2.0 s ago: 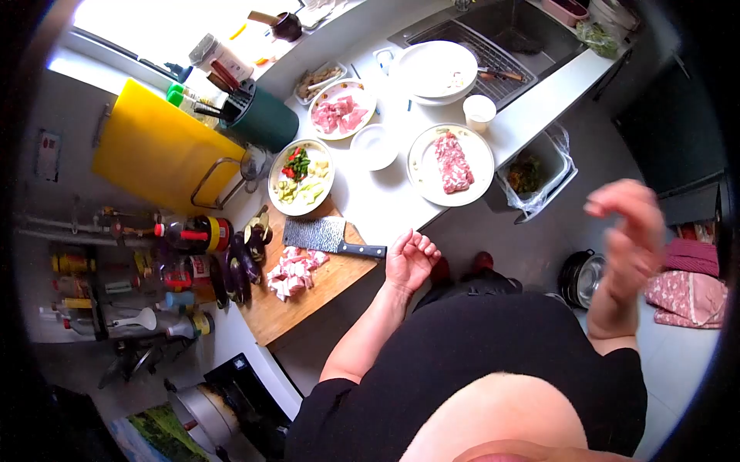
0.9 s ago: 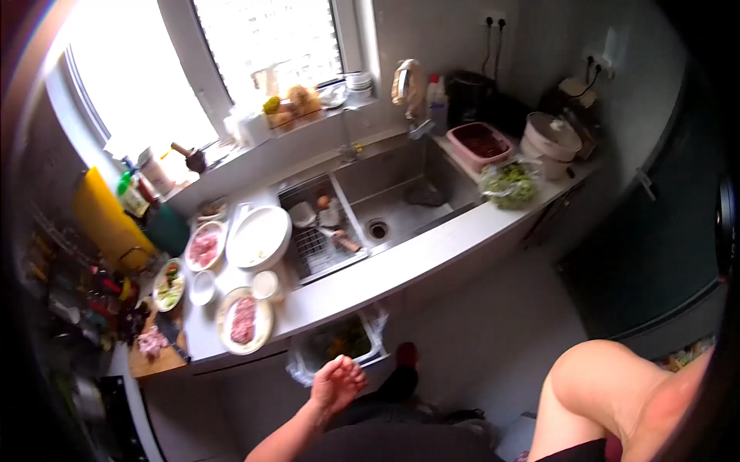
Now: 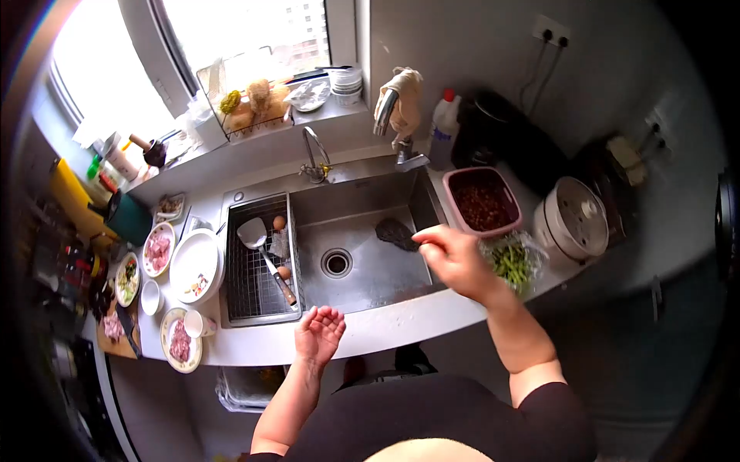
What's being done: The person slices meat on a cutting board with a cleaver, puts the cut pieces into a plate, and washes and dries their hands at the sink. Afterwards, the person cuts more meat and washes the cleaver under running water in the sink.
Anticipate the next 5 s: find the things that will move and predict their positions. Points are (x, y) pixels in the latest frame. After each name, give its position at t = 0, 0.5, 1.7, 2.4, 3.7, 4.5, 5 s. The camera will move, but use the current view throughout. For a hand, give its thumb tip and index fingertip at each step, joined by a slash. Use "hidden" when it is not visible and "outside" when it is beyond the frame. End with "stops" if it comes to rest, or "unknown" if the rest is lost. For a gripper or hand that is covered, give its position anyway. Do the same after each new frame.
translucent soap bottle with white pump top: (445, 136) (445, 136) (445, 136) (445, 136) (445, 136) (444, 138) (468, 127)
left hand: (312, 308)/(325, 311) (328, 253)/(343, 242) (370, 178)/(375, 190) (375, 204)/(377, 203) (372, 210)/(370, 213) (355, 260)/(357, 257) (331, 264)/(343, 263)
right hand: (427, 248)/(420, 236) (413, 158)/(410, 147) (374, 194)/(368, 196) (369, 194)/(369, 201) (411, 170)/(411, 163) (441, 116)/(458, 105) (474, 106)/(483, 94)

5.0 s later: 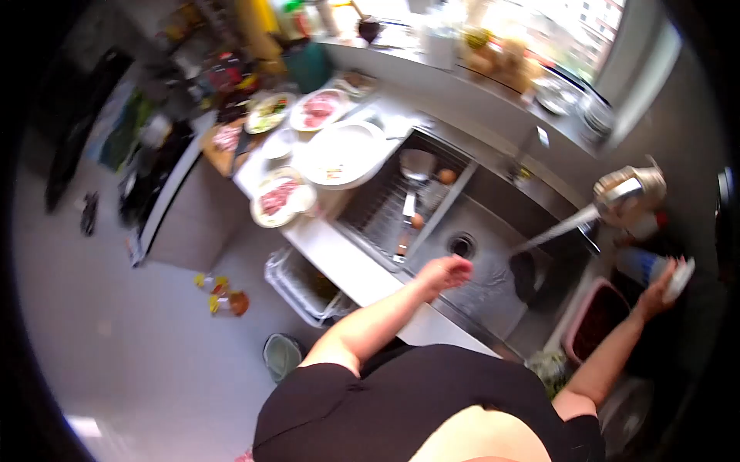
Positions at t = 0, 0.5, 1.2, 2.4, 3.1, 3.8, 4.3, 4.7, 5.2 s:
translucent soap bottle with white pump top: (652, 270) (502, 291) (556, 292) (634, 257) stops
left hand: (460, 259)/(468, 266) (466, 226)/(474, 233) (493, 226)/(488, 243) (543, 259)/(548, 255) (514, 275)/(520, 271) (519, 237)/(526, 221) (524, 253)/(516, 260) (525, 250)/(523, 249) (528, 273)/(525, 248)
right hand: (671, 261)/(684, 256) (494, 298)/(497, 282) (555, 290)/(560, 281) (534, 262)/(528, 250) (533, 232)/(520, 250) (519, 247)/(515, 229) (507, 255)/(507, 239) (518, 243)/(510, 242) (528, 237)/(516, 250)

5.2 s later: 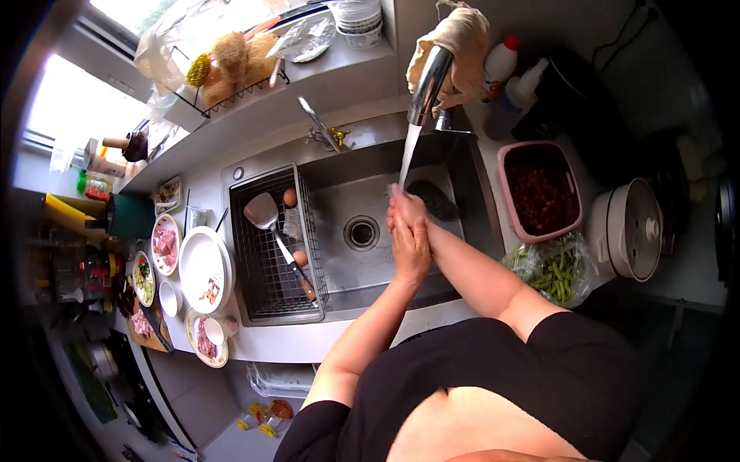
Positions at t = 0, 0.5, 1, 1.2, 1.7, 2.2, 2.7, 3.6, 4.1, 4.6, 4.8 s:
left hand: (420, 219)/(396, 202) (405, 173)/(423, 209) (401, 179)/(400, 183) (400, 191)/(402, 187) (401, 184)/(389, 177) (403, 182)/(419, 185) (404, 175)/(419, 181) (409, 164)/(421, 183) (400, 168)/(403, 167) (408, 174)/(404, 169) (418, 187)/(416, 174)
right hand: (393, 185)/(392, 207) (404, 200)/(395, 207) (403, 185)/(383, 193) (385, 185)/(384, 194) (386, 180)/(379, 192) (402, 177)/(393, 187) (400, 174)/(389, 186) (399, 206)/(386, 197) (400, 163)/(384, 175) (398, 148)/(402, 167) (405, 158)/(405, 175)

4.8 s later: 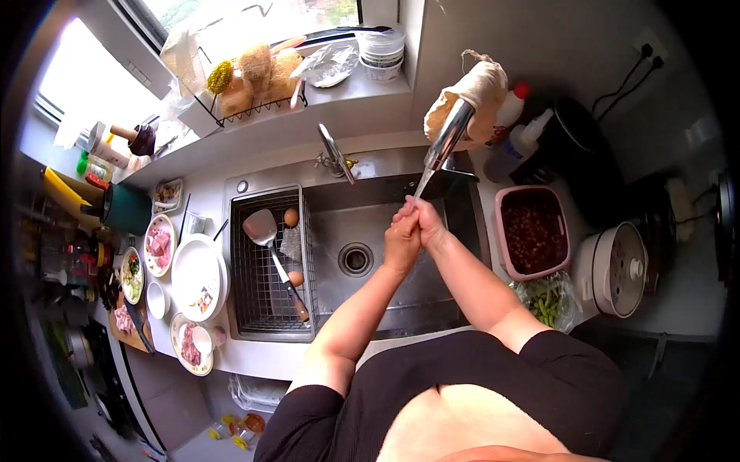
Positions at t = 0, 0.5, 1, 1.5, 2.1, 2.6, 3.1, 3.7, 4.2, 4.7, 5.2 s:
left hand: (419, 222)/(418, 210) (408, 205)/(414, 207) (375, 210)/(379, 223) (413, 203)/(420, 204) (402, 244)/(418, 214) (394, 268)/(405, 274) (403, 287)/(395, 267) (381, 401)/(356, 392) outside unknown
right hand: (409, 193)/(407, 210) (433, 198)/(428, 197) (414, 204)/(424, 209) (453, 190)/(462, 177) (425, 268)/(427, 223) (392, 271)/(381, 272) (403, 284)/(405, 260) (413, 280)/(409, 256) outside unknown

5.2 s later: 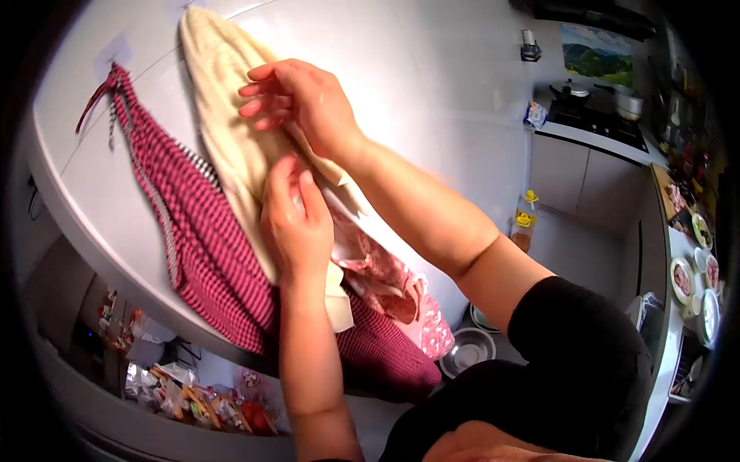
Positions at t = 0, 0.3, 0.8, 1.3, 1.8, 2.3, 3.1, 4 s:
pale yellow hand towel: (257, 150) (247, 145) (313, 173) (413, 150) hidden hidden hidden hidden
left hand: (301, 176)/(289, 154) (300, 181)/(260, 152) (301, 197)/(286, 162) (555, 303)/(552, 285) (598, 251)/(596, 241) (589, 185)/(589, 181) (613, 152)/(612, 151) (624, 145)/(627, 146)
right hand: (278, 65)/(251, 75) (242, 144)/(229, 89) (362, 234)/(340, 190) (632, 300)/(631, 298) (640, 277)/(640, 276) (627, 201)/(630, 202) (643, 171)/(645, 174) (670, 192)/(674, 193)

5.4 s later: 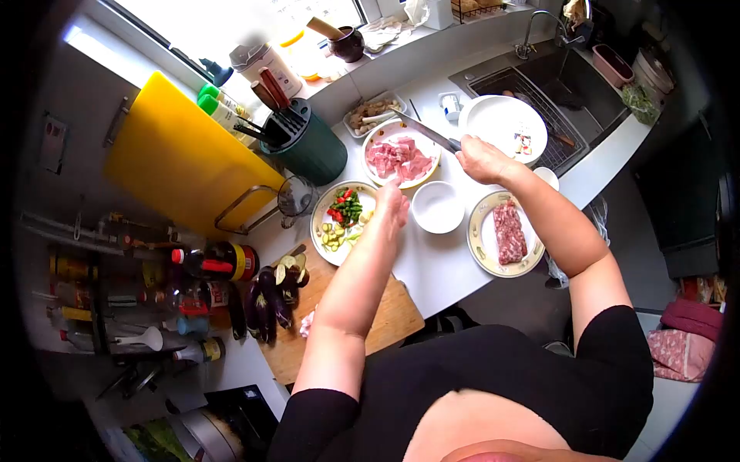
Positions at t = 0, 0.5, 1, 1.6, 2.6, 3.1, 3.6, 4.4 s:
black-handled cleaver: (425, 131) (421, 140) (408, 143) (407, 162) (399, 313) (349, 330) (342, 333) (423, 151)
pile of diced fatty pork: (308, 325) (308, 325) (308, 325) (308, 325) (332, 320) (324, 320) (311, 310) (390, 116)
patterned plate of sliced lean meat: (400, 154) (400, 153) (400, 150) (382, 162) stops
left hand: (398, 176)/(391, 189) (397, 176)/(407, 177) (399, 176)/(405, 178) (328, 228)/(336, 212) (337, 347)/(296, 318) (340, 341)/(302, 313) (326, 326)/(300, 314) (409, 131)/(378, 118)
right hand: (459, 155)/(468, 153) (448, 158)/(457, 157) (444, 163)/(448, 159) (456, 200)/(458, 205) (422, 343)/(420, 349) (362, 352)/(368, 359) (350, 358)/(357, 361) (435, 174)/(442, 177)

